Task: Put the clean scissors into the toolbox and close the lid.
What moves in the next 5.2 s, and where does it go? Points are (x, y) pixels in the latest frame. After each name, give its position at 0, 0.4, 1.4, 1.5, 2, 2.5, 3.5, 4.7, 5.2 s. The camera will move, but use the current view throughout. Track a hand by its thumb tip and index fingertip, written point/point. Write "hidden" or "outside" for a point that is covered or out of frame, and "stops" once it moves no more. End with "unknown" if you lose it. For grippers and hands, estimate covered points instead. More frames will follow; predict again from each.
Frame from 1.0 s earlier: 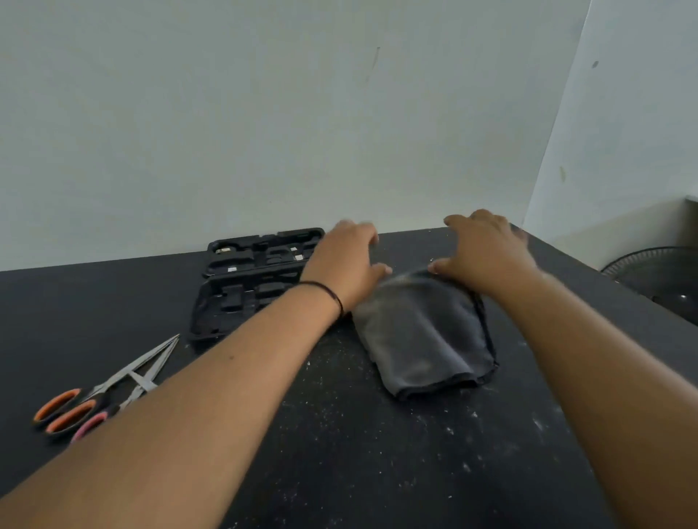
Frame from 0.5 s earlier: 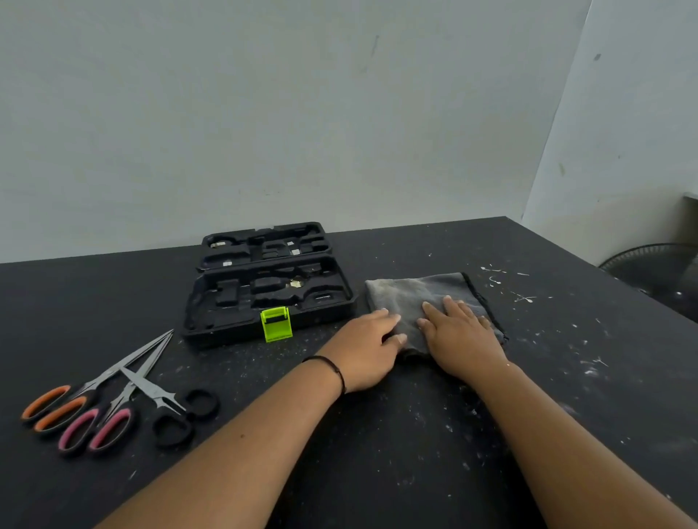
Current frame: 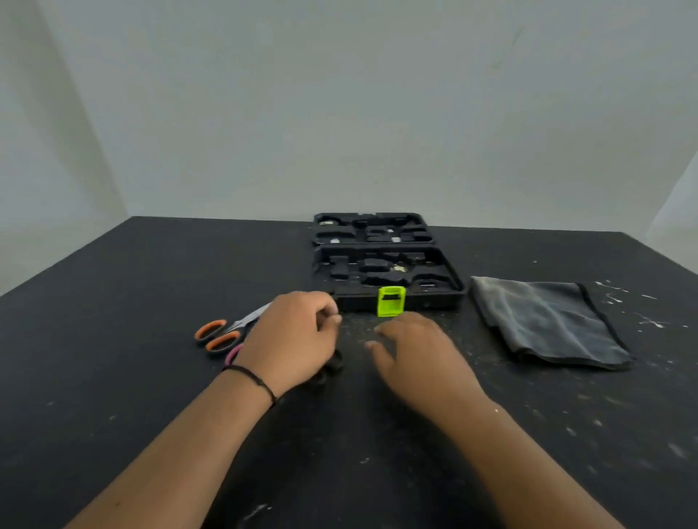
black-handled scissors: (330, 365) (285, 344) (393, 265) (394, 268) (408, 272) (405, 278) (385, 292) stops
pink-handled scissors: (233, 354) (280, 333) (259, 328) (254, 317) (334, 247) (369, 265) (360, 271) hidden hidden
orange-handled scissors: (232, 327) (232, 327) (232, 327) (232, 327) hidden hidden (246, 310) (349, 276) (323, 273)
black toolbox with green latch: (382, 264) (382, 264) (382, 264) (382, 264) (382, 264) (382, 264) (382, 264) (382, 264) (354, 268)
left hand: (340, 313)/(342, 321) (288, 347)/(259, 360) (269, 335)/(247, 321) (266, 328)/(242, 310) (337, 266)/(329, 241) (358, 273)/(360, 268) (232, 312)/(240, 321) (342, 271)/(348, 270) (323, 306)/(286, 245)
right hand: (366, 339)/(376, 335) (282, 366)/(305, 343) (405, 273)/(398, 260) (406, 275)/(400, 263) (419, 272)/(413, 266) (422, 275)/(408, 273) (437, 284)/(446, 283) (417, 283)/(420, 279) (410, 245)/(412, 235)

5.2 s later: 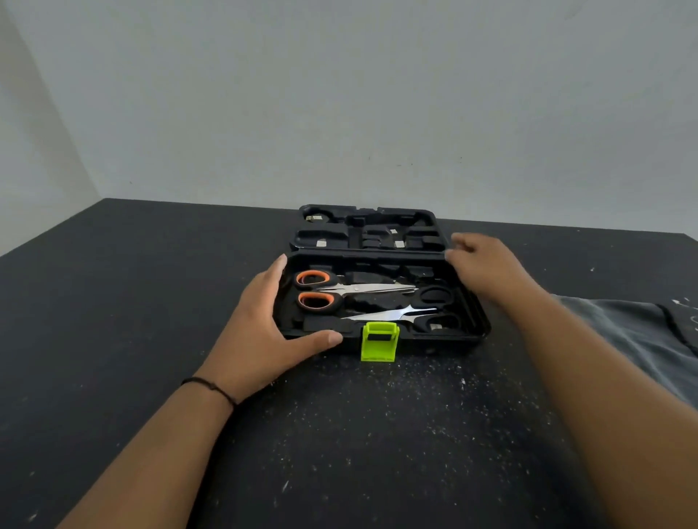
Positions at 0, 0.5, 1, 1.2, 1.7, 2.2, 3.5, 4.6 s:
black toolbox with green latch: (377, 280) (375, 266) (376, 278) (377, 287) (377, 292) (381, 289) (381, 293) (380, 286)
left hand: (340, 338)/(289, 249) (339, 341)/(272, 245) (333, 305)/(291, 258) (393, 354)/(389, 292) (385, 346)/(384, 319) (359, 334)/(361, 288) (378, 338)/(365, 290) (357, 341)/(351, 281)
right hand: (448, 250)/(448, 236) (438, 222)/(458, 208) (481, 206)/(486, 247) (479, 232)/(488, 271) (456, 300)/(467, 269) (420, 326)/(430, 350) (396, 320)/(396, 330) (392, 343)/(407, 293)

